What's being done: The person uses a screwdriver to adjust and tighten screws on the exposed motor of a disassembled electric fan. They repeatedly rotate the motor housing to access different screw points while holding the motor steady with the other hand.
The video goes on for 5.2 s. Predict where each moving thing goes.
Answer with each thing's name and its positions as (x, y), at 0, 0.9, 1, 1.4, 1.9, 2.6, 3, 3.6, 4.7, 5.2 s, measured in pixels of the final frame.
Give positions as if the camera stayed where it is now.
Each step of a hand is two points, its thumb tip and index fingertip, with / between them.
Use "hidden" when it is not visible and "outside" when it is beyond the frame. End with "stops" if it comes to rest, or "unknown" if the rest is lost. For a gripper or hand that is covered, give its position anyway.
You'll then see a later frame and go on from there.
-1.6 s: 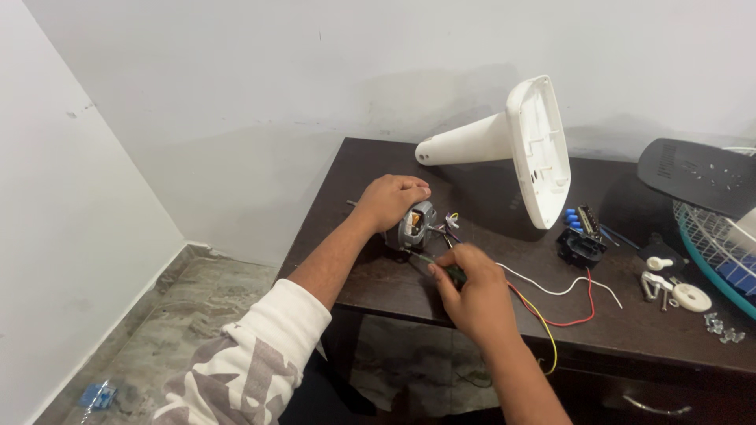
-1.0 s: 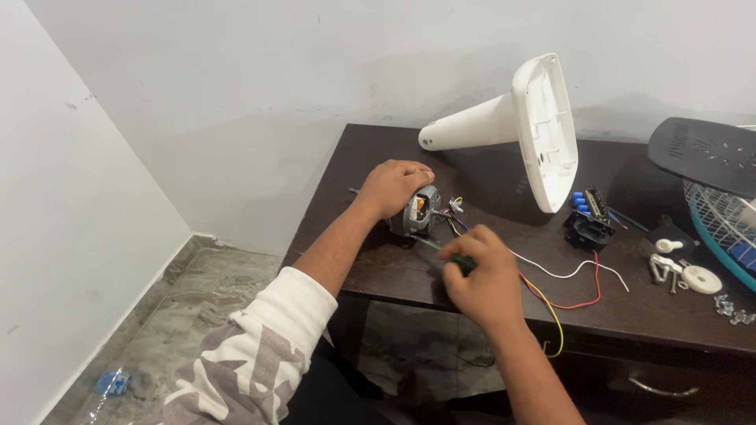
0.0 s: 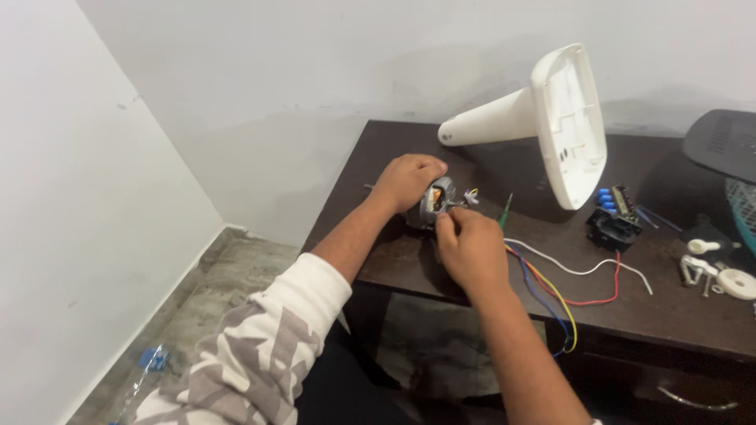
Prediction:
left hand: (442, 164)/(443, 165) (422, 143)/(429, 158) (422, 144)/(430, 159) (423, 161)/(428, 167) (420, 155)/(416, 177) (420, 155)/(418, 165) (419, 156)/(416, 163) (419, 155)/(414, 159) (423, 157)/(417, 161) (425, 160)/(420, 165)
right hand: (441, 213)/(446, 219) (443, 225)/(448, 222) (442, 225)/(447, 223) (441, 232)/(448, 230) (439, 228)/(447, 226) (437, 226)/(450, 229) (442, 226)/(448, 223) (439, 222)/(448, 222) (447, 230)/(455, 229) (449, 233)/(460, 235)

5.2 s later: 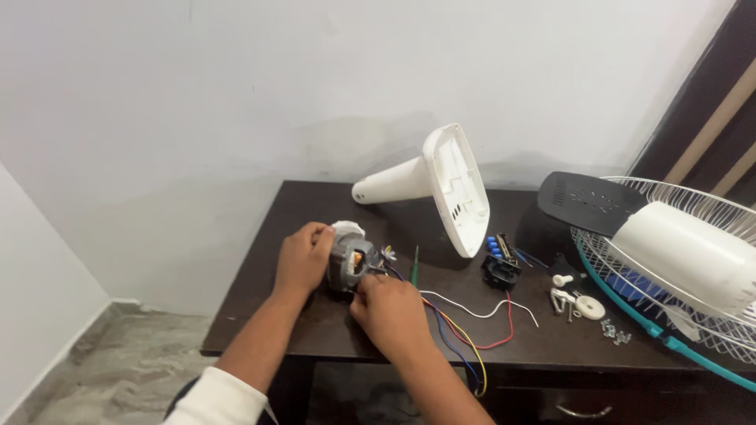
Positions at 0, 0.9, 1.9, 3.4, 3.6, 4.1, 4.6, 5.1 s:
grey fan motor with wires and white bracket: (350, 261) (362, 248) (362, 248) (359, 251) (361, 253) (371, 260) stops
left hand: (331, 225)/(329, 229) (333, 231)/(332, 215) (404, 281)/(392, 260) (364, 253)/(360, 228) (364, 257)/(361, 232) (370, 262)/(368, 239) (366, 260)/(367, 240) (361, 259)/(363, 240)
right hand: (358, 293)/(367, 294) (366, 290)/(367, 269) (395, 295)/(409, 278) (367, 281)/(374, 279) (366, 283)/(376, 279) (377, 288)/(382, 288) stops

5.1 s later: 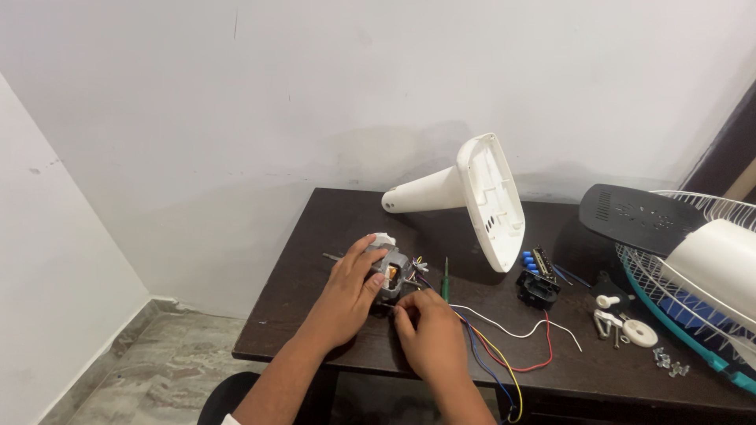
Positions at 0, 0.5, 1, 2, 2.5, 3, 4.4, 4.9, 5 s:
grey fan motor with wires and white bracket: (386, 270) (373, 255) (372, 260) (342, 264) (327, 269) (322, 268) (337, 263) stops
green-handled screwdriver: (445, 282) (445, 282) (445, 282) (445, 282) (433, 270) (423, 281) (344, 315) (394, 291) (387, 286)
long metal screw: (392, 307) (565, 299) (616, 330) (605, 329) stops
left hand: (380, 276)/(383, 252) (370, 262)/(367, 235) (379, 272)/(363, 240) (339, 283)/(328, 225) (311, 276)/(319, 239) (292, 271)/(315, 241) (365, 270)/(349, 235) (321, 224)/(325, 247) (321, 226)/(323, 242)
right hand: (397, 309)/(404, 308) (574, 314)/(580, 302) (608, 346)/(619, 341) (560, 316)/(563, 306) (413, 291)/(423, 275) (433, 296)/(429, 277) (316, 312)/(325, 299) (386, 284)/(388, 272) (377, 281)/(380, 272)

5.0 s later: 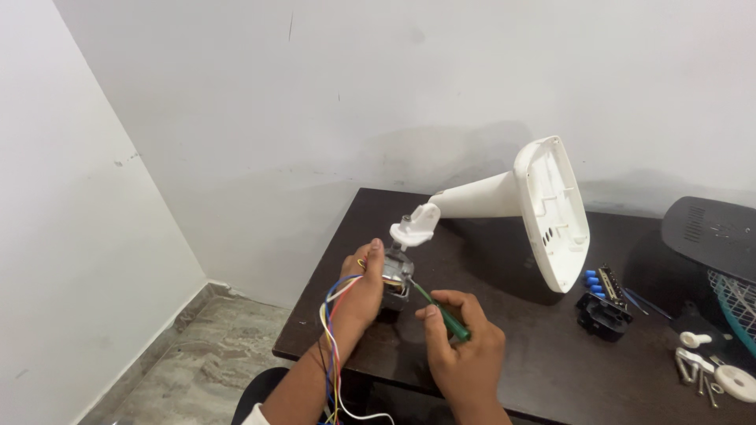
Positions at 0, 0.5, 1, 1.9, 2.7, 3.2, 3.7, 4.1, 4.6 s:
green-handled screwdriver: (446, 318) (449, 314) (446, 312) (440, 314) (442, 309) (430, 303) (425, 292) (428, 292) (433, 311)
left hand: (377, 242)/(377, 257) (399, 262)/(375, 259) (398, 273)/(367, 260) (401, 280)/(380, 255) (402, 281)/(378, 249) stops
right hand: (434, 307)/(437, 297) (436, 303)/(439, 301) (432, 303)/(436, 299) (429, 311)/(431, 298) (432, 302)/(434, 300) (427, 309)/(432, 297) (434, 302)/(413, 307) (427, 309)/(431, 289) (422, 311)/(429, 307)

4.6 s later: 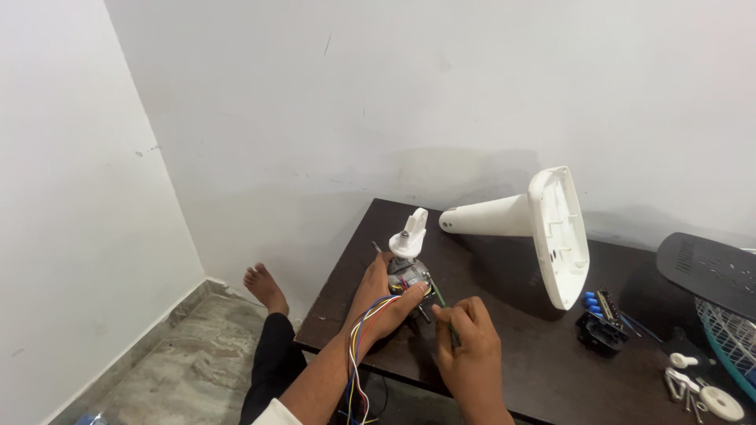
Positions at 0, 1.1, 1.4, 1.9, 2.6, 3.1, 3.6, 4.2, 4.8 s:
green-handled screwdriver: (446, 315) (460, 316) (465, 315) (465, 314) (459, 315) (454, 320) (454, 319) (454, 319) (448, 321)
left hand: (422, 288)/(396, 253) (422, 289)/(398, 247) (422, 293)/(404, 250) (423, 290)/(407, 253) (424, 296)/(419, 264) (423, 292)/(403, 255) stops
right hand: (437, 314)/(443, 311) (449, 307)/(457, 303) (454, 307)/(454, 306) (452, 305)/(456, 299) (452, 307)/(450, 308) (443, 316)/(447, 304) (446, 310)/(451, 308) (443, 315)/(447, 300) (442, 318)/(449, 301)

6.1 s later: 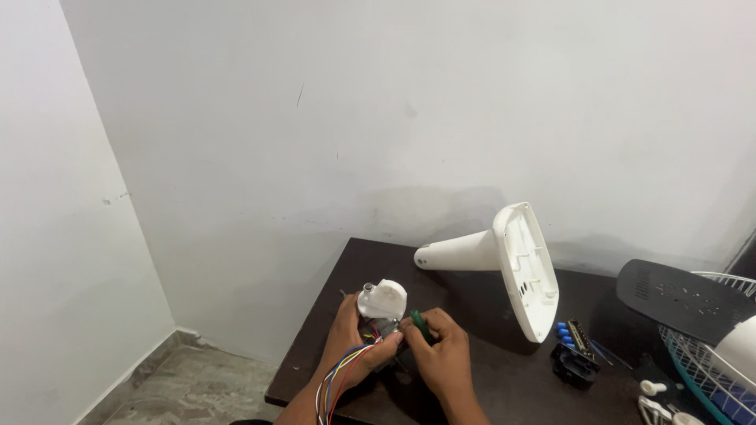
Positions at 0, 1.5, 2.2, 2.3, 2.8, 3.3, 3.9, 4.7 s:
grey fan motor with wires and white bracket: (380, 331) (388, 341) (389, 344) (388, 347) (387, 345) (386, 342) (385, 335) (382, 333)
green-handled screwdriver: (421, 325) (441, 328) stops
left hand: (395, 341)/(381, 302) (411, 359)/(387, 304) (410, 361)/(383, 304) (411, 363)/(384, 306) (408, 360)/(384, 306) (410, 357)/(382, 303) (409, 351)/(367, 286) (406, 348)/(376, 293)

